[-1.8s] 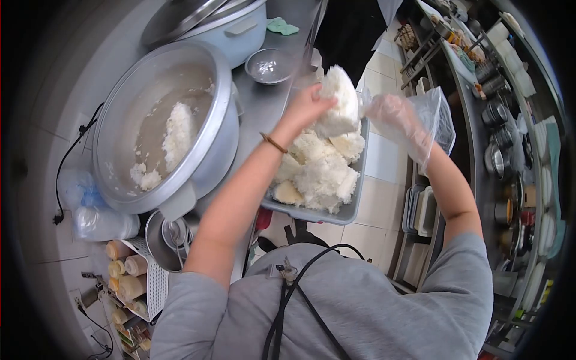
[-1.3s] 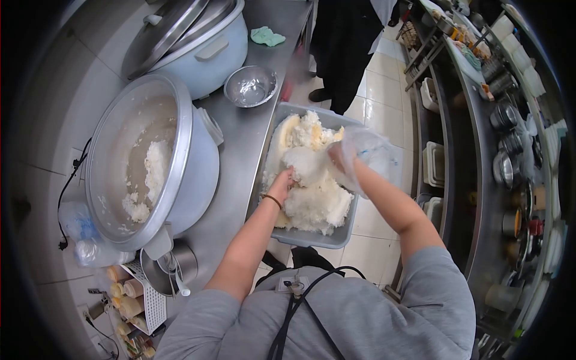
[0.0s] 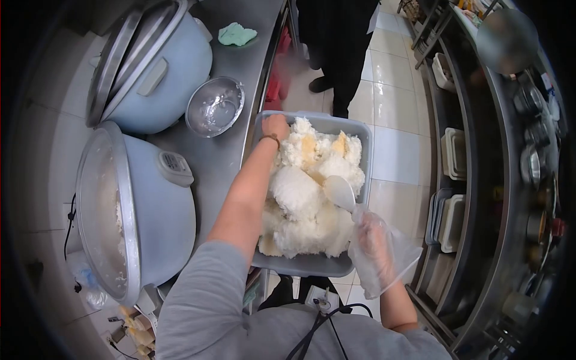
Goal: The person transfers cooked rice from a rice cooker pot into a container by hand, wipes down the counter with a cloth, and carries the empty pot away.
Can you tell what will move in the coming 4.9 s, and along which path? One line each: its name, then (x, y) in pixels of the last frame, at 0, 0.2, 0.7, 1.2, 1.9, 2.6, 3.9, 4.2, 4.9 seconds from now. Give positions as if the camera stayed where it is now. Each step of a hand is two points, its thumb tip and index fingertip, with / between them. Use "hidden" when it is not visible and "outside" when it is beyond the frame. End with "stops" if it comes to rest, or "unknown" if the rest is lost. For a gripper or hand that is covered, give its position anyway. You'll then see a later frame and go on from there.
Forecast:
white rice paddle: (342, 195) (334, 192) (159, 123) (107, 242) hidden hidden hidden hidden (341, 180)
chunk of cooked rice: (119, 211) (119, 211) (119, 211) (119, 211) (127, 248) (80, 219) (356, 144) (315, 135) (305, 134)
left hand: (282, 122)/(283, 120) (279, 136)/(278, 134) (130, 284)/(119, 269) (97, 275)/(94, 272) (99, 277)/(97, 275) (69, 260)/(64, 247) (341, 164)/(347, 148) (296, 160)/(295, 147) (277, 134)/(276, 134)
right hand: (364, 229)/(360, 221) (362, 221)/(358, 204) (207, 171)/(219, 143) (102, 234)/(106, 229) (131, 231)/(134, 226) (90, 216)/(86, 216) (386, 147)/(391, 145) (343, 156)/(346, 154) (349, 144)/(350, 143)

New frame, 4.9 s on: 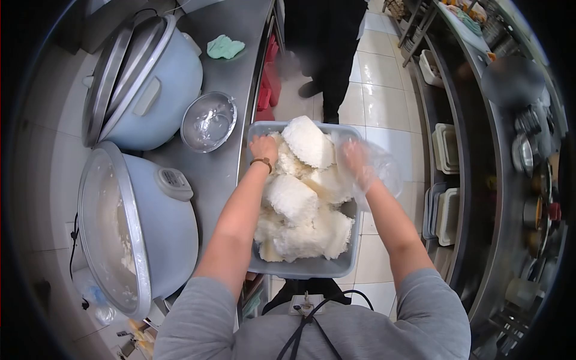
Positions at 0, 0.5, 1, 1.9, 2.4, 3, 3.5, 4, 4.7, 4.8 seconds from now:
large aluminium inner pot: (113, 229) (113, 229) (113, 229) (113, 229) (116, 238) (99, 249) (94, 295) (152, 215) (191, 215) (189, 284)
left hand: (270, 145)/(269, 144) (270, 153)/(268, 146) (257, 196)/(258, 188) (104, 254)/(100, 246) (93, 289)/(95, 295) (76, 283)/(79, 280) (63, 313)/(62, 308) unknown
right hand: (340, 149)/(341, 148) (295, 138)/(292, 134) (288, 136)/(289, 132) (322, 150)/(317, 142) (151, 215)/(147, 196) (97, 223)/(101, 213) outside/(96, 323) (305, 215)/(304, 196) (274, 220)/(273, 217) (273, 212)/(270, 208)

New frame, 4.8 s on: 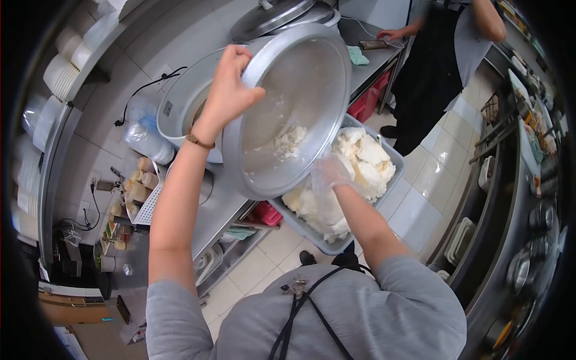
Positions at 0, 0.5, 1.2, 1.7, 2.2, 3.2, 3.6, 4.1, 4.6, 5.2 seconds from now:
large aluminium inner pot: (288, 112) (294, 98) (291, 99) (297, 97) (296, 98) (293, 102) (294, 102) (294, 105) (281, 104) (151, 279)
left hand: (257, 87)/(252, 72) (269, 76)/(263, 61) (271, 80)/(263, 65) (275, 79)/(265, 55) (277, 79)/(271, 59) (273, 82)/(265, 66) (274, 83)/(267, 64) (275, 84)/(268, 63) (245, 86)/(232, 75) (98, 333)/(86, 319)
right hand: (320, 167)/(320, 164) (262, 108)/(257, 98) (276, 148)/(279, 131) (323, 143)/(323, 134) (334, 147)/(335, 139) (305, 161)/(306, 156) (303, 169)/(303, 161) (311, 173)/(305, 165) (318, 165)/(305, 167) (322, 174)/(322, 172)

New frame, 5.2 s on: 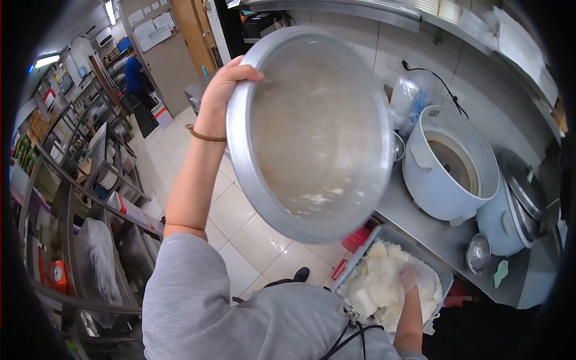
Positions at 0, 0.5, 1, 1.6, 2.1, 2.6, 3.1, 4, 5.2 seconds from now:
large aluminium inner pot: (310, 135) (255, 101) (270, 99) (303, 105) stops
grey plastic bin of rice: (392, 283) (392, 283) (392, 283) (392, 283) (392, 283) (392, 283) (393, 291) (411, 303) (443, 318)
left hand: (258, 76)/(265, 61) (216, 84)/(215, 85) (232, 116)/(234, 115) (360, 217)/(363, 212) (403, 259)/(402, 260) (407, 257)/(409, 259) (407, 244)/(428, 241) (405, 243)/(426, 245) (433, 260)/(448, 253)
right hand: (399, 273)/(400, 272) (405, 268)/(403, 271) (404, 271)/(405, 274) (404, 271)/(406, 270) (400, 275)/(405, 269) (417, 325)/(418, 322) (332, 296)/(333, 298) (360, 313)/(362, 315) (401, 337)/(399, 345)

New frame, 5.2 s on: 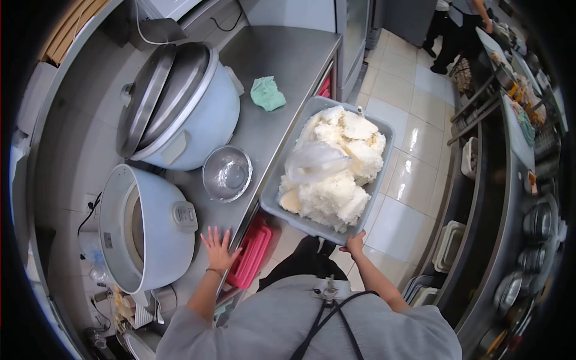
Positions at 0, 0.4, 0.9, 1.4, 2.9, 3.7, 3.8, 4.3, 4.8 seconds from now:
grey plastic bin of rice: (328, 169) (333, 160) (337, 134) stops
small steel bowl: (227, 173) (227, 173) (227, 173) (225, 175) outside (240, 318) (244, 302) (307, 171) (298, 153)
green cloth: (267, 94) (267, 94) (267, 94) (267, 94) (206, 252) (215, 230) (233, 191) (308, 64) (277, 83)
left hand: (239, 250)/(227, 231) (235, 249)/(225, 231) (223, 229)/(209, 218) (213, 196)/(215, 197) outside (247, 336)/(248, 335) (248, 322)/(250, 321) (300, 194)/(301, 193) (287, 171)/(293, 172)
right hand: (349, 237)/(361, 230) (354, 222)/(363, 217) (364, 196)/(370, 199) (272, 115)/(272, 109) (216, 265)/(201, 250) (230, 248)/(213, 233) (236, 206)/(224, 186) (301, 63)/(305, 52) (280, 89)/(274, 84)

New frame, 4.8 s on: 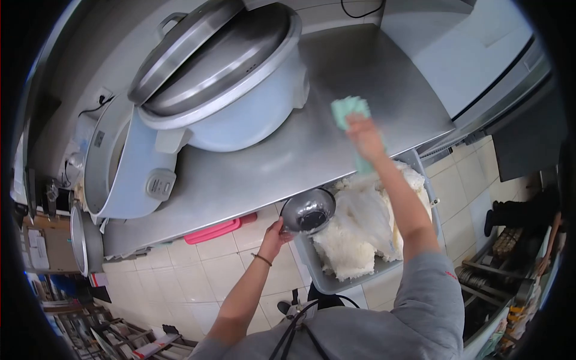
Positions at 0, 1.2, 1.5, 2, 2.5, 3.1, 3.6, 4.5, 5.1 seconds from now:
green cloth: (354, 121) (287, 103) (237, 127) (333, 117) (146, 251) (191, 190) (156, 236) (133, 224) (101, 250)
left hand: (281, 220)/(287, 222) (225, 311)/(227, 310) (221, 307)/(223, 306) (227, 329)/(229, 331) (220, 343)/(224, 343) (205, 340)/(208, 341) (192, 330)/(196, 330) (160, 321)/(163, 321) (133, 303)/(136, 303)
right hand: (351, 132)/(350, 120) (256, 114)/(266, 100) (238, 134)/(242, 119) (319, 130)/(323, 118) (158, 252)/(152, 248) (198, 195)/(192, 184) (166, 242)/(151, 232) (142, 229)/(133, 219) (101, 248)/(99, 240)

